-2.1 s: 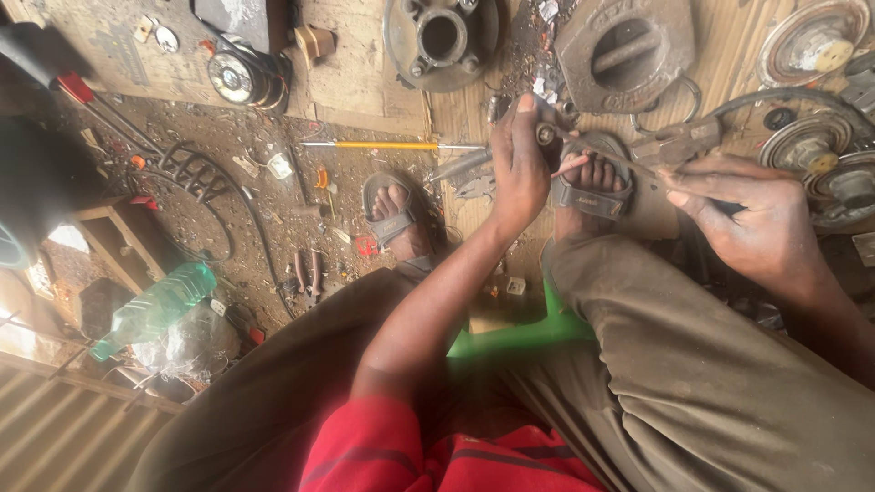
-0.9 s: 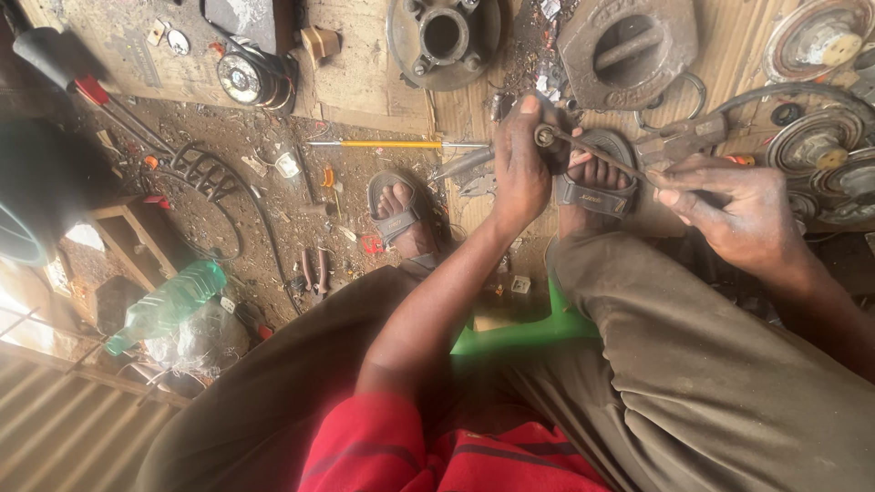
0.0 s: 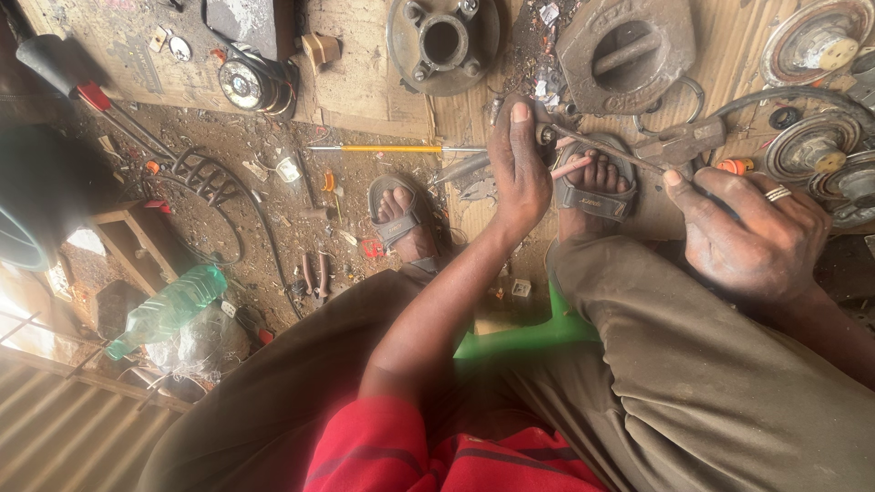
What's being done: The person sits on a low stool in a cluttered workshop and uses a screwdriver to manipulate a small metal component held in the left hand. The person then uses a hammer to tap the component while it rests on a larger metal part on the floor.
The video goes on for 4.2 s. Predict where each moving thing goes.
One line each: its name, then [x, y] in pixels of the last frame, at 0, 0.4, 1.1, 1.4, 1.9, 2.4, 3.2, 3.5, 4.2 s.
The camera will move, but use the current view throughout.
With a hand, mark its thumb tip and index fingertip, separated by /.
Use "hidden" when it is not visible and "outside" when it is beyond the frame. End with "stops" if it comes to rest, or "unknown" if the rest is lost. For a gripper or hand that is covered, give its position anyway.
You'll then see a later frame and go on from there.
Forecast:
blue-handled screwdriver: [662, 171] [645, 178] [633, 173] [622, 188] [662, 146] [627, 107] [662, 79] [635, 97] [651, 143]
small metal component: [545, 135] [538, 138] [544, 131] [547, 131] [556, 126] [594, 115] [594, 117] [589, 119] [608, 150]
left hand: [516, 106]/[545, 117] [510, 105]/[542, 137] [529, 97]/[547, 127] [530, 95]/[559, 124] [540, 91]/[562, 108] [579, 110]/[582, 111] [583, 127]/[576, 102] [580, 131]/[584, 107] [596, 158]/[616, 126]
right hand: [696, 192]/[667, 179] [666, 198]/[659, 180] [653, 195]/[647, 180] [644, 204]/[626, 189] [630, 182]/[640, 147] [596, 136]/[595, 115] [620, 118]/[623, 105] [594, 143]/[606, 97] [603, 162]/[619, 128]

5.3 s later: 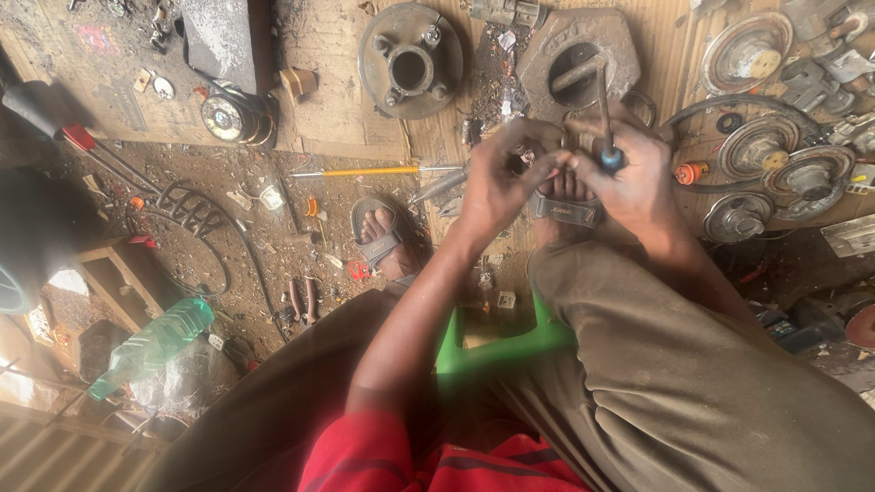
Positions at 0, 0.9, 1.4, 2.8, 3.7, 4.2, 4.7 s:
blue-handled screwdriver: [607, 130] [649, 112] [594, 170] [584, 178] stops
small metal component: [558, 148] [567, 140] [511, 124] [534, 85] [525, 82] [526, 67] [509, 61]
hammer: [650, 177] [650, 177] [650, 177] [614, 147] [647, 142] [648, 147] [588, 107]
left hand: [566, 160]/[558, 133] [570, 159]/[567, 121] [516, 122]/[514, 91] [520, 95]/[525, 57] [527, 97]/[525, 75] [528, 86]/[527, 65] [506, 90]/[516, 45]
right hand: [576, 154]/[577, 122] [591, 149]/[595, 120] [597, 197]/[588, 174] [617, 179]/[619, 162] [647, 185]/[650, 177] [616, 169]/[631, 153] [597, 150]/[619, 119]

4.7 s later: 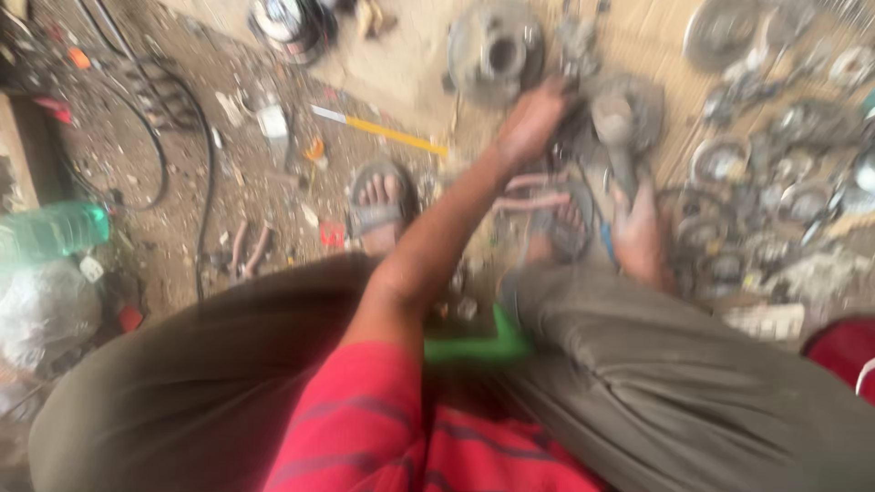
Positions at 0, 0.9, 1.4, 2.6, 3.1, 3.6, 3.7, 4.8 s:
hammer: [623, 164] [633, 168] [651, 179] [650, 180] [625, 159] [640, 154] [659, 162] [648, 181]
left hand: [562, 125]/[584, 94] [573, 119]/[575, 103] [563, 123]/[576, 99] [562, 133]/[574, 114] [553, 119]/[577, 96] [551, 107]/[574, 85] [554, 120]/[572, 100] [566, 124]/[575, 97]
right hand: [617, 201]/[639, 184] [627, 197]/[637, 187] [648, 207]/[639, 220] [633, 197]/[644, 200] [619, 190]/[632, 194] [637, 177]/[645, 180] [649, 198]/[659, 195] [646, 207]/[640, 220]

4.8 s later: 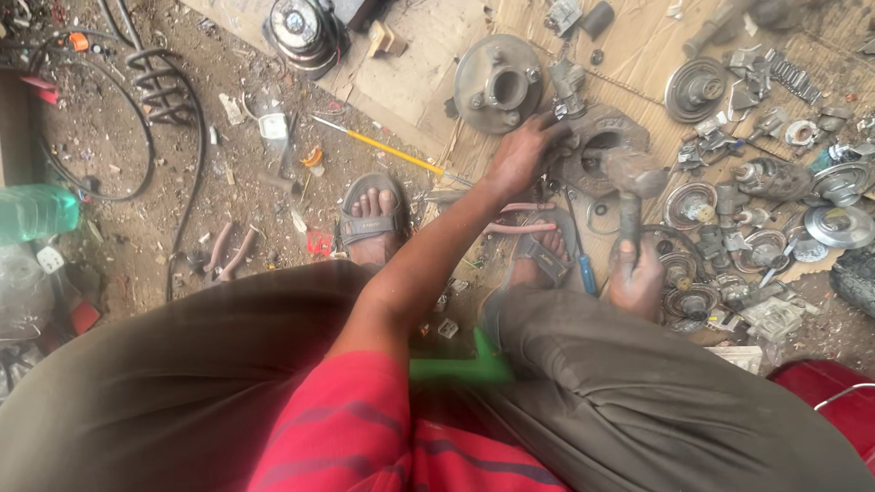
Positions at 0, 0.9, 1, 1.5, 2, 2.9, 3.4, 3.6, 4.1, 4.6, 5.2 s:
hammer: [630, 216] [649, 214] [658, 226] [605, 190] [640, 202] [646, 212] [647, 205] [616, 178] [657, 197] [673, 219] [610, 190]
right hand: [626, 240]/[619, 252] [634, 252]/[640, 240] [608, 236]/[622, 232] [610, 224]/[618, 231] [633, 231]/[632, 234] [633, 226]/[643, 215] [630, 225]/[635, 222] [614, 204]/[619, 206] [638, 225]/[644, 240] [653, 237]/[652, 238] [604, 220]/[615, 234]

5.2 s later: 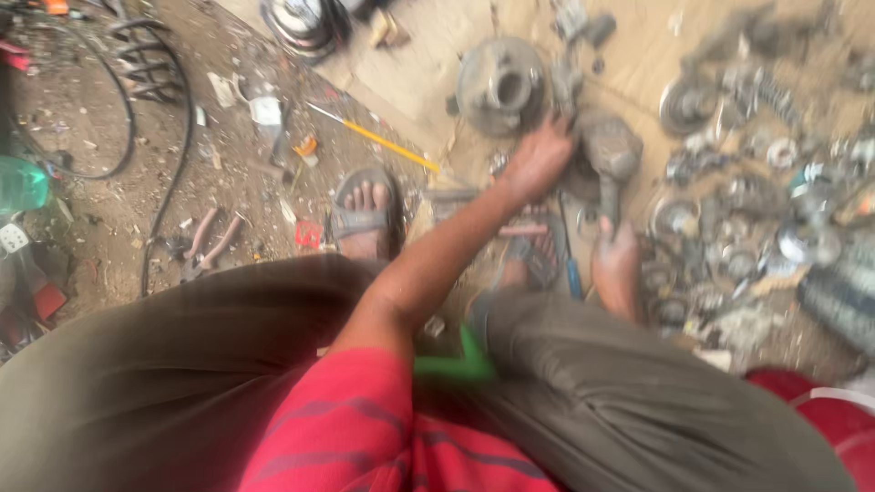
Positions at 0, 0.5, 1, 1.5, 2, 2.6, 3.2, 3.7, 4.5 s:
small metal component: [576, 139] [568, 139] [566, 132] [560, 130] [589, 158] [610, 188] [564, 159] [572, 148] [563, 133]
hammer: [611, 194] [623, 192] [635, 200] [678, 187] [641, 246] [617, 237] [624, 238] [632, 213] [603, 189]
left hand: [557, 161]/[574, 135] [552, 139]/[583, 111] [546, 140]/[556, 131] [552, 160]/[565, 150] [603, 161]/[606, 152] [635, 202]/[634, 180] [574, 171]/[574, 153] [573, 153]/[575, 133] [567, 155]/[575, 128]
right hand: [604, 223]/[613, 237] [621, 212]/[630, 218] [623, 217]/[630, 225] [663, 229]/[658, 236] [634, 265]/[648, 264] [604, 265]/[631, 256] [612, 264]/[619, 259] [630, 237]/[622, 229] [601, 219]/[603, 222]

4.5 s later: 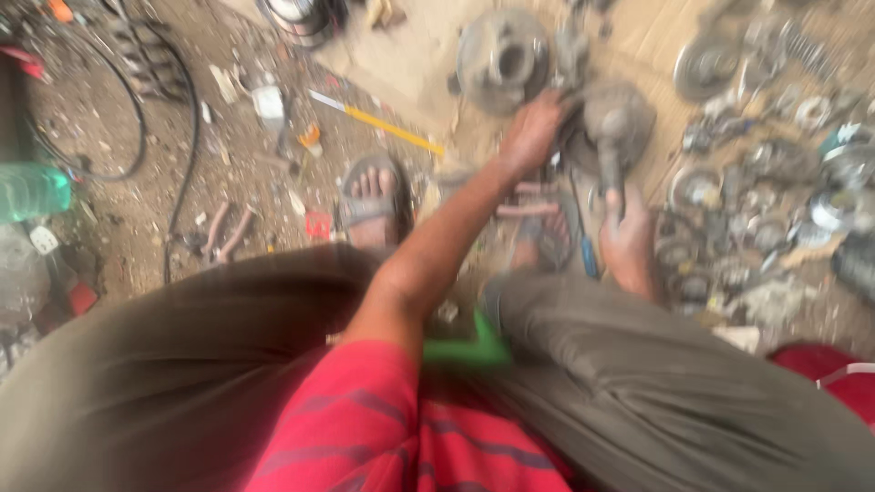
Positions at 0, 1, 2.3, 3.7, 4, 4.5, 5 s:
small metal component: [570, 108] [571, 110] [574, 121] [568, 122] [572, 107] [569, 119] [592, 142]
hammer: [612, 164] [641, 165] [629, 184] [638, 189] [621, 171] [623, 190] [635, 238]
left hand: [574, 131]/[582, 103] [576, 120]/[577, 102] [578, 133]/[582, 114] [556, 123]/[570, 111] [563, 109]/[574, 95] [563, 129]/[576, 116] [605, 153]/[606, 128]
right hand: [611, 194]/[613, 199] [638, 185]/[634, 179] [627, 207]/[617, 206] [633, 207]/[633, 201] [623, 195]/[628, 180] [624, 215]/[625, 210] [625, 263]/[643, 254]

